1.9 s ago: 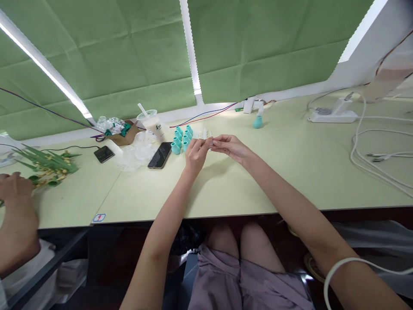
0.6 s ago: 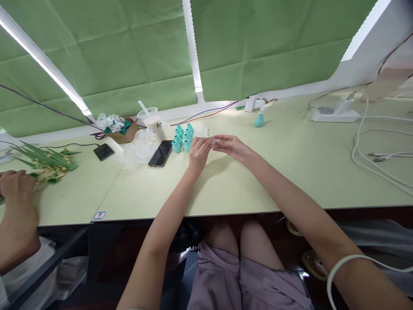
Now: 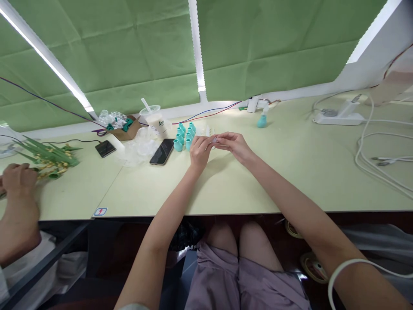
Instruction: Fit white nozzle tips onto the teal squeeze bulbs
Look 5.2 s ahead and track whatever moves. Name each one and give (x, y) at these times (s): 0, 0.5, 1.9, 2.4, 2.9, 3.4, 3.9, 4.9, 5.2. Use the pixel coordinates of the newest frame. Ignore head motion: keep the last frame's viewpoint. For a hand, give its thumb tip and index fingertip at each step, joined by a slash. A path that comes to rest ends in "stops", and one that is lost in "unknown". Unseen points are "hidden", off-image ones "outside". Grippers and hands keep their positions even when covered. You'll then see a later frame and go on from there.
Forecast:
white nozzle tip: (216, 140) (214, 141) (216, 143) (219, 137) (249, 137) stops
left hand: (216, 143)/(216, 136) (214, 141)/(214, 136) (213, 144)/(217, 141) (219, 143)/(220, 137) (186, 131)/(186, 132) (185, 133)/(186, 134) (191, 132)/(192, 134) (193, 130)/(195, 130) (197, 132)/(200, 132)
right hand: (218, 139)/(217, 138) (215, 140)/(215, 139) (218, 142)/(216, 141) (220, 138)/(216, 135) (249, 141)/(248, 138) (200, 157)/(198, 151) (198, 157)/(197, 156) (206, 153)/(204, 156) (206, 153)/(206, 156)

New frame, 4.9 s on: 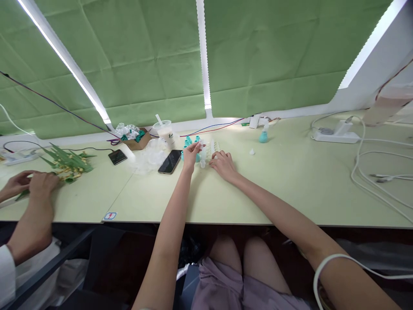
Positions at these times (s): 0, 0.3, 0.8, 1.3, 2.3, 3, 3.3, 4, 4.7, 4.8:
white nozzle tip: (252, 152) (252, 152) (252, 152) (252, 152) (252, 152) (252, 152) (246, 150) (231, 145) (227, 153) (227, 153)
translucent white nozzle base: (201, 146) (206, 147) (217, 152) (219, 153) (221, 153) (220, 152) (218, 151) (219, 151) (222, 154) (223, 155)
left hand: (201, 142)/(203, 142) (205, 144)/(207, 144) (217, 150)/(218, 150) (220, 150)/(221, 152) (222, 152)/(225, 151) (220, 150)/(222, 151) (219, 149)/(218, 152) (219, 151)/(220, 147) (223, 154)/(223, 152) (224, 155)/(223, 153)
right hand: (212, 164)/(210, 166) (212, 164)/(212, 167) (221, 147)/(220, 149) (222, 148)/(221, 150) (222, 151)/(222, 148) (221, 152)/(224, 146) (239, 141)/(237, 140) (229, 147)/(229, 144) (224, 153)/(226, 153) (225, 153)/(227, 154)

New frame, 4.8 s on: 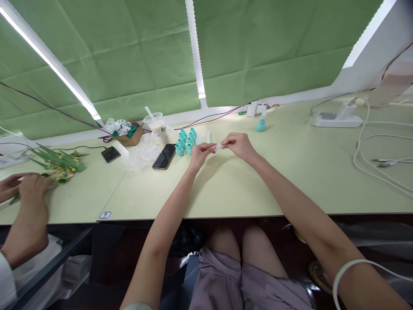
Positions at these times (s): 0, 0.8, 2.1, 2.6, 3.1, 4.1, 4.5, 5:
teal squeeze bulb: (190, 151) (190, 151) (188, 148) (207, 144) (209, 147) (212, 150) (212, 152) (209, 150)
white nozzle tip: (220, 146) (222, 147) (221, 142) (226, 137) (226, 140) (226, 145) (225, 147) (223, 143)
left hand: (217, 147)/(217, 145) (219, 148)/(219, 147) (191, 147)/(189, 145) (212, 143)/(212, 134) (216, 148)/(209, 145) (220, 152)/(213, 149) (221, 153)/(214, 150) (219, 148)/(213, 140)
right hand: (218, 145)/(221, 146) (221, 147)/(222, 150) (221, 140)/(219, 142) (222, 139)/(221, 136) (220, 144)/(219, 140) (220, 150)/(218, 146) (218, 151)/(217, 147) (217, 147)/(221, 137)

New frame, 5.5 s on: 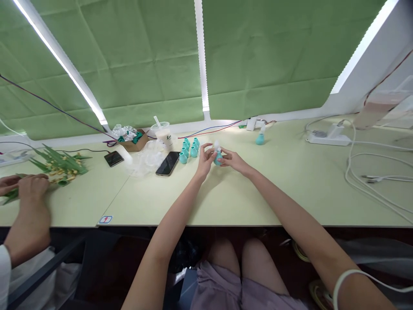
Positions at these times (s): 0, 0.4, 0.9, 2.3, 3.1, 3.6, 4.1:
teal squeeze bulb: (218, 159) (233, 153) (254, 144) (267, 142) stops
white nozzle tip: (217, 145) (232, 143) (255, 132) (269, 134) stops
translucent white nozzle base: (218, 151) (233, 146) (255, 137) (268, 137) stops
left hand: (217, 152)/(213, 145) (202, 146)/(199, 143) (199, 148)/(199, 148) (200, 151)/(202, 152) stops
right hand: (216, 160)/(214, 150) (228, 151)/(230, 149) (250, 142)/(251, 144) (263, 143)/(269, 141) (261, 144)/(268, 144) (261, 145)/(268, 144) (226, 149)/(224, 144)

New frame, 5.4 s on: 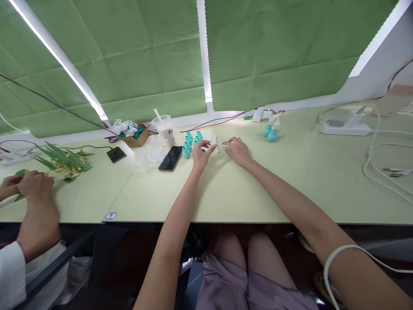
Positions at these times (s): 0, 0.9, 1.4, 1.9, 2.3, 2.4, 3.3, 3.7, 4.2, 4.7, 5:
white nozzle tip: (212, 149) (221, 148) (226, 154) (230, 157) (232, 159) (232, 159) (232, 158) (232, 150) (250, 144) (252, 145) (254, 146)
left hand: (216, 144)/(211, 144) (223, 151)/(219, 150) (224, 155)/(223, 154) (225, 155)/(225, 156) (227, 156)/(226, 159) (228, 157)/(226, 159) (229, 157)/(228, 160) (226, 150)/(227, 149) (218, 149)/(217, 143) (205, 147)/(202, 146) (207, 157)/(204, 153)
right hand: (225, 148)/(222, 145) (225, 146)/(225, 147) (226, 152)/(226, 152) (231, 156)/(231, 155) (232, 159)/(232, 157) (232, 159)/(232, 157) (232, 159)/(233, 157) (235, 145)/(229, 148) (245, 147)/(246, 141) unknown

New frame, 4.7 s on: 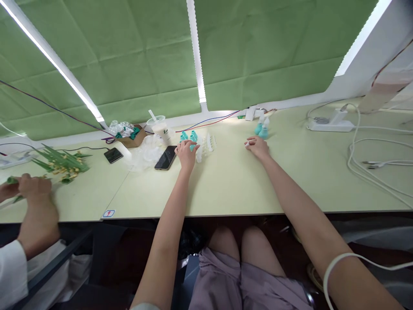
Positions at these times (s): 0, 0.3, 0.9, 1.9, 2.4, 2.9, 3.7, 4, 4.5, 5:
translucent white nozzle base: hidden hidden (199, 149) (213, 151) (220, 154) (220, 153) (221, 151) stops
left hand: (198, 145)/(196, 145) (201, 156)/(198, 152) (200, 148)/(198, 145) (216, 154)/(213, 150) (220, 158)/(217, 155) (222, 157)/(217, 155) (224, 155)/(216, 153) (223, 155)/(216, 154) (222, 151)/(219, 151) (224, 151)/(219, 150)

